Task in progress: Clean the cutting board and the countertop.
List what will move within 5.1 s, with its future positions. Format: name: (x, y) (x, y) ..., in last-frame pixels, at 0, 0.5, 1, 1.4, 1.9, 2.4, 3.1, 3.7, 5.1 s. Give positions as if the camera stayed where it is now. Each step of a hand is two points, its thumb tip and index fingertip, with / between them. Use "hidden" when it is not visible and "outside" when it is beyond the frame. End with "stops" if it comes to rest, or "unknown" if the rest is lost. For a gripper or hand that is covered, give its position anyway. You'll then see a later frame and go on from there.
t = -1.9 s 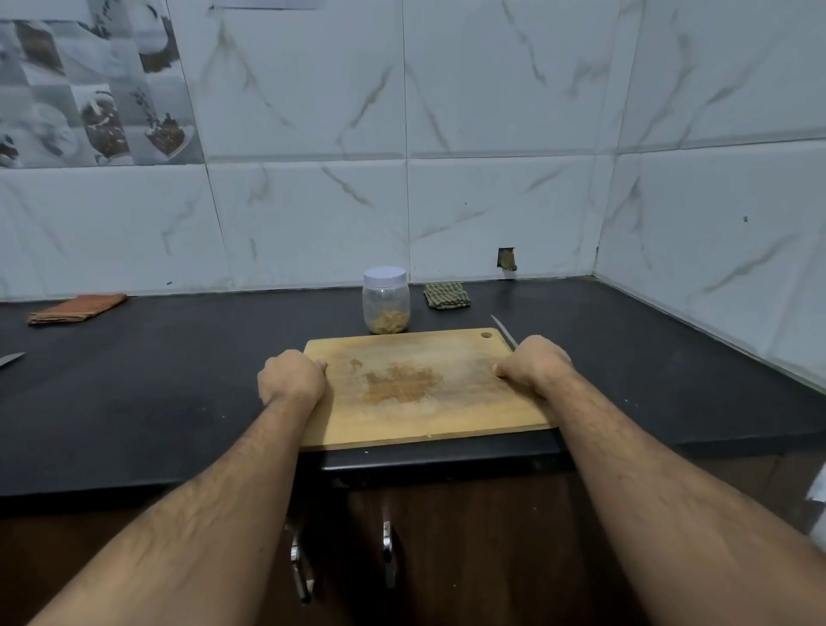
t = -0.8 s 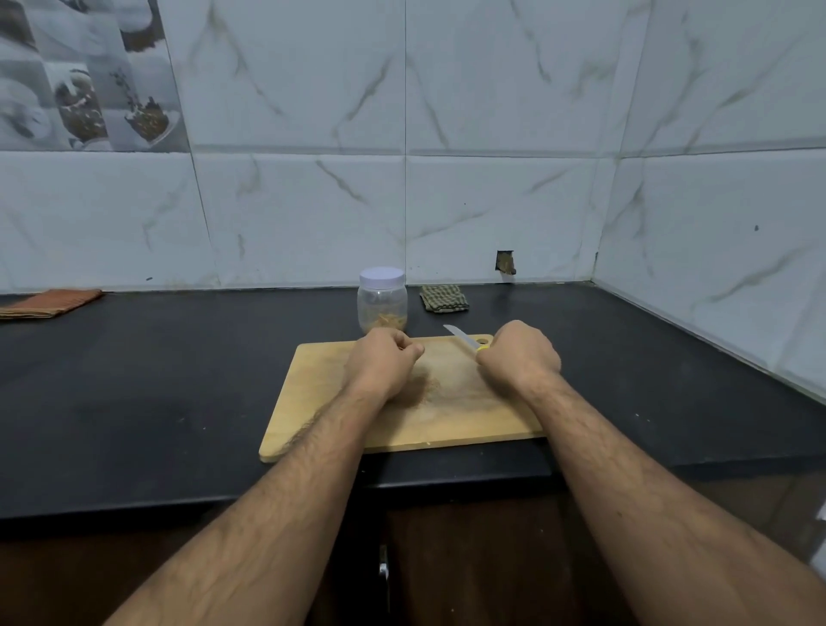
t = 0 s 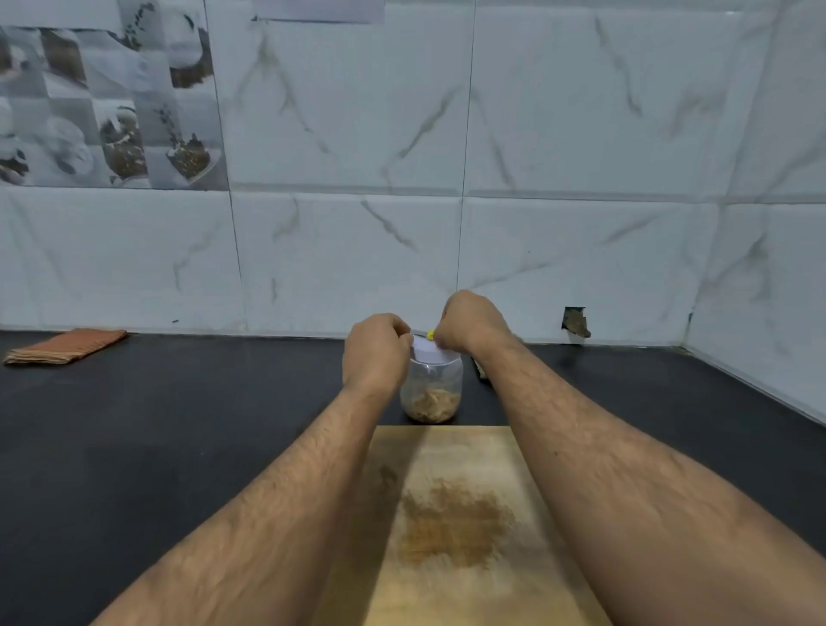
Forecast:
green checkered cloth: (480, 370) (480, 370) (501, 364) (520, 378) (529, 476) (425, 436) (347, 525) (342, 465) (358, 447)
left hand: (400, 332)/(405, 333) (462, 379)/(471, 384) (506, 400)/(502, 402) (513, 398)/(508, 401) (486, 444)/(513, 452) (369, 428)/(386, 426) (320, 532)/(332, 530) (307, 522)/(333, 506) (365, 497)/(358, 458)
right hand: (449, 334)/(448, 333) (524, 339)/(516, 341) (517, 372)/(525, 376) (533, 361)/(533, 368) (551, 459)/(537, 446) (455, 449)/(437, 433) (359, 539)/(349, 517) (355, 479)/(352, 473) (374, 461)/(383, 448)

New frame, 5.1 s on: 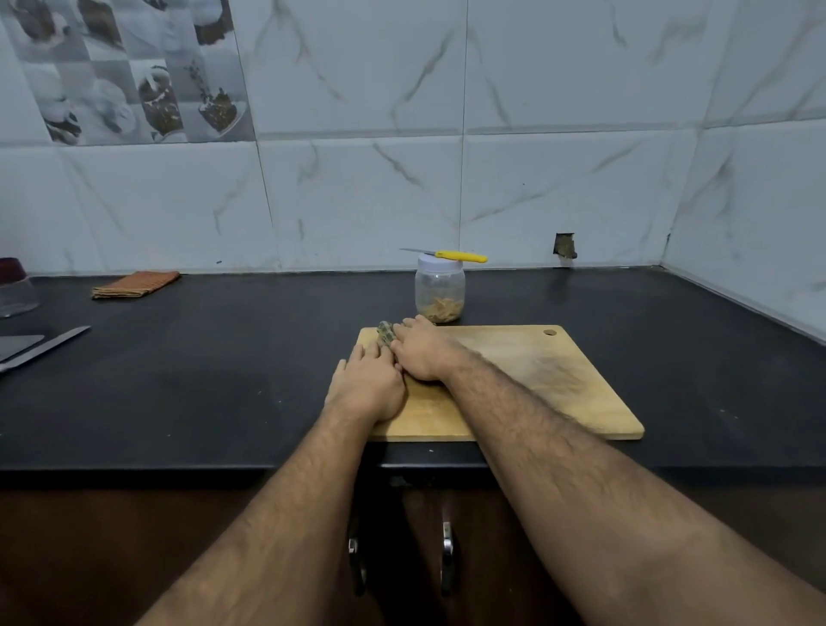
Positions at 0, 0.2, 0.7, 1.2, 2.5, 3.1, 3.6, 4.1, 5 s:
green checkered cloth: (386, 333) (410, 330) (418, 330) (524, 323) (494, 385) (451, 401) (440, 410) (557, 368) (373, 338)
left hand: (394, 360)/(387, 340) (390, 360)/(383, 350) (400, 356)/(389, 345) (400, 358)/(383, 351) (402, 357)/(395, 360) (399, 352)/(394, 355) (398, 353)/(393, 352) (404, 358)/(395, 357) (349, 357)/(360, 358)
right hand: (399, 339)/(404, 335) (423, 333)/(420, 329) (431, 330)/(424, 320) (544, 331)/(527, 324) (522, 392)/(493, 368) (462, 412)/(442, 390) (436, 410)/(424, 381) (563, 358)/(553, 356) (376, 323)/(376, 330)

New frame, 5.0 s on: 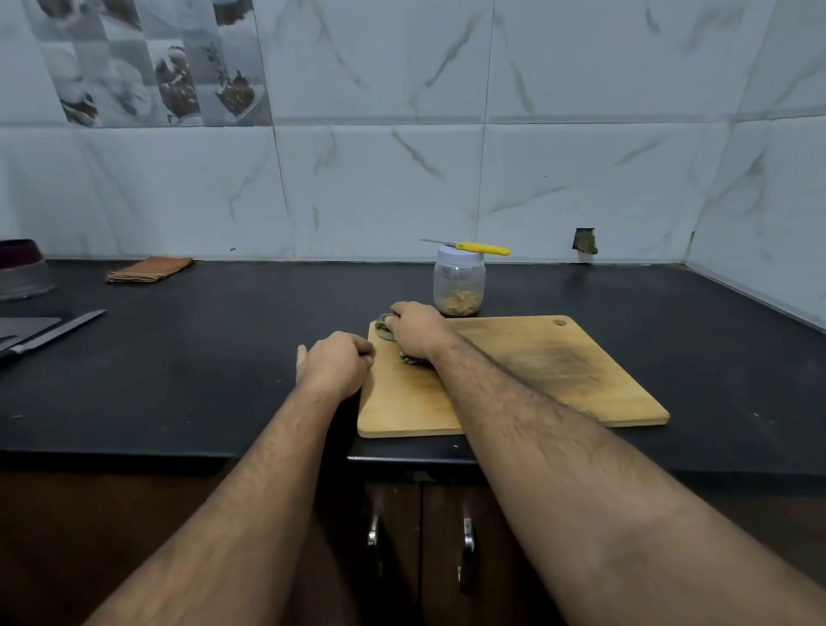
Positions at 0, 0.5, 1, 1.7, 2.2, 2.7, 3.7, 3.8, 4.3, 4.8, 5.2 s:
wooden cutting board: (497, 368) (497, 368) (497, 368) (481, 365) (443, 366) (342, 354) (298, 356) stops
green checkered cloth: (388, 330) (390, 389) (557, 364) (623, 370) (582, 371) (463, 350) (407, 363) (402, 382) (517, 375) (538, 390) (444, 360)
left hand: (366, 348)/(375, 350) (349, 369)/(372, 368) (359, 348)/(353, 357) (376, 349)/(358, 363) (327, 352)/(317, 363) (223, 350)/(209, 363) (368, 327)/(371, 326) (377, 331)/(382, 339) (391, 346)/(393, 350) (419, 344)/(422, 347) (425, 337)/(428, 335)
right hand: (392, 315)/(391, 323) (380, 398)/(384, 403) (530, 328)/(540, 335) (588, 359)/(600, 373) (540, 355)/(551, 367) (430, 338)/(438, 344) (389, 366)/(416, 349) (381, 389)/(403, 383) (524, 382)/(529, 384) (550, 396)/(534, 380) (453, 361)/(447, 353)

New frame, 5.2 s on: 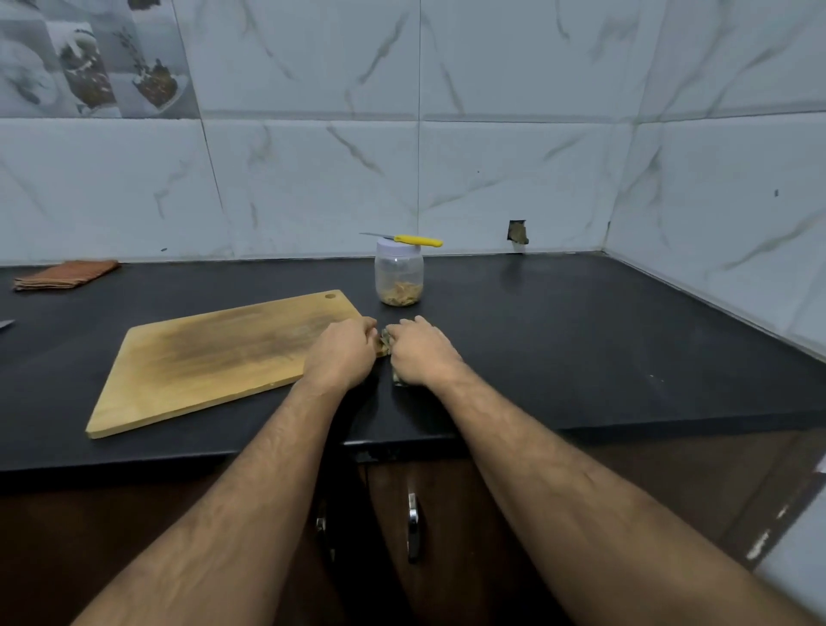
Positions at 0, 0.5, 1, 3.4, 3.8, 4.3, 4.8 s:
green checkered cloth: (388, 346) (409, 338) (456, 312) (452, 277) (474, 271) (497, 264) (511, 291)
left hand: (369, 325)/(372, 323) (371, 329)/(373, 326) (365, 331)/(368, 326) (478, 267)/(469, 278) (489, 258)/(479, 281) (498, 244)/(483, 272) (513, 277)/(500, 301)
right hand: (397, 346)/(392, 339) (412, 318)/(406, 312) (475, 307)/(474, 309) (453, 288)/(455, 288) (475, 288)/(476, 286) (502, 270)/(496, 266) (520, 301)/(509, 299)

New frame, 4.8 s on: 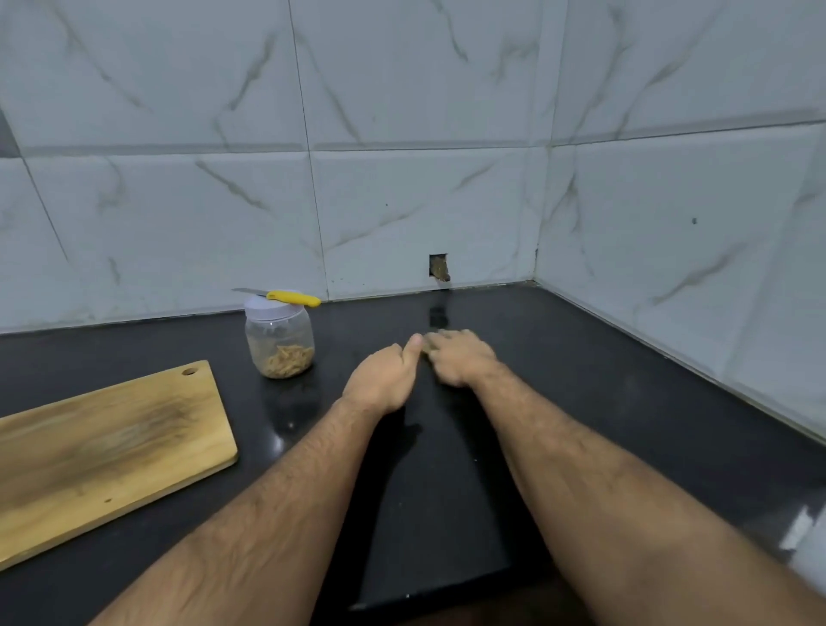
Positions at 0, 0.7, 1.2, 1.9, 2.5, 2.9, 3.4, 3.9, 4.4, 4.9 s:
green checkered cloth: (427, 343) (499, 370) (535, 398) (486, 437) (536, 435) (617, 398) (475, 360) (457, 333) (458, 314) (564, 351)
left hand: (415, 337)/(409, 361) (449, 434)/(413, 387) (442, 434)/(430, 406) (410, 417)/(414, 417) (441, 422)/(444, 414) (496, 406)/(494, 408) (461, 374)/(464, 388) (434, 333)/(436, 346) (443, 310)/(444, 313) (498, 340)/(499, 345)
right hand: (436, 357)/(428, 352) (512, 387)/(503, 375) (552, 418)/(538, 398) (507, 455)/(477, 419) (543, 463)/(526, 418) (627, 436)/(613, 411) (475, 386)/(468, 349) (469, 339)/(465, 334) (464, 313)/(465, 305) (566, 346)/(578, 333)

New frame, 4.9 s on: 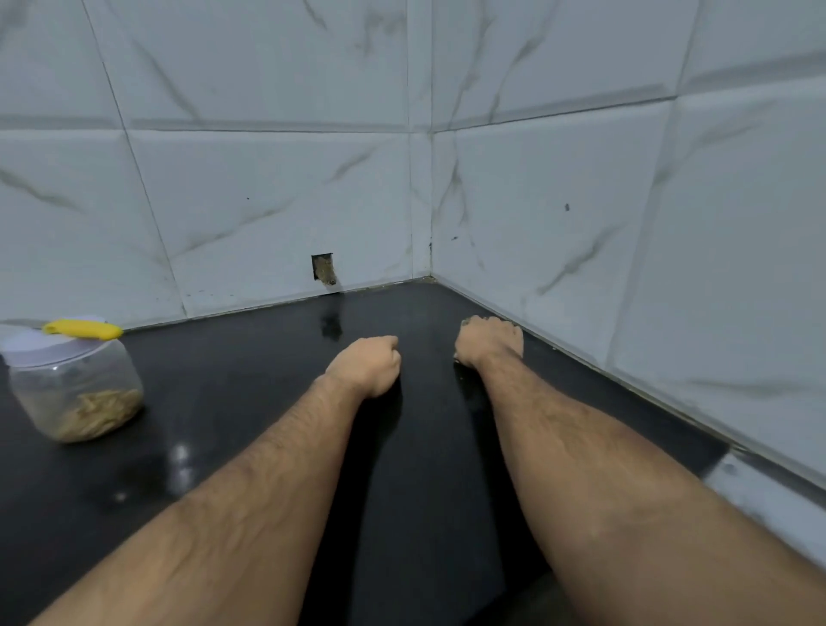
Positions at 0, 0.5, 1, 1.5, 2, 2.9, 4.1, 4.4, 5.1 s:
green checkered cloth: (460, 351) (468, 366) (502, 338) (491, 362) (449, 408) (486, 441) (694, 616) outside (275, 444)
left hand: (385, 349)/(389, 354) (374, 356)/(376, 370) (405, 349)/(406, 352) (383, 389)/(389, 375) (406, 391)/(410, 371) (453, 438)/(457, 430) (693, 556)/(684, 527) outside (253, 460)/(279, 435)
right hand: (461, 346)/(473, 331) (408, 352)/(399, 354) (524, 346)/(507, 343) (517, 358)/(486, 359) (458, 391)/(465, 370) (502, 473)/(489, 436) (723, 503)/(690, 482) (672, 516)/(695, 520) (318, 421)/(311, 407)

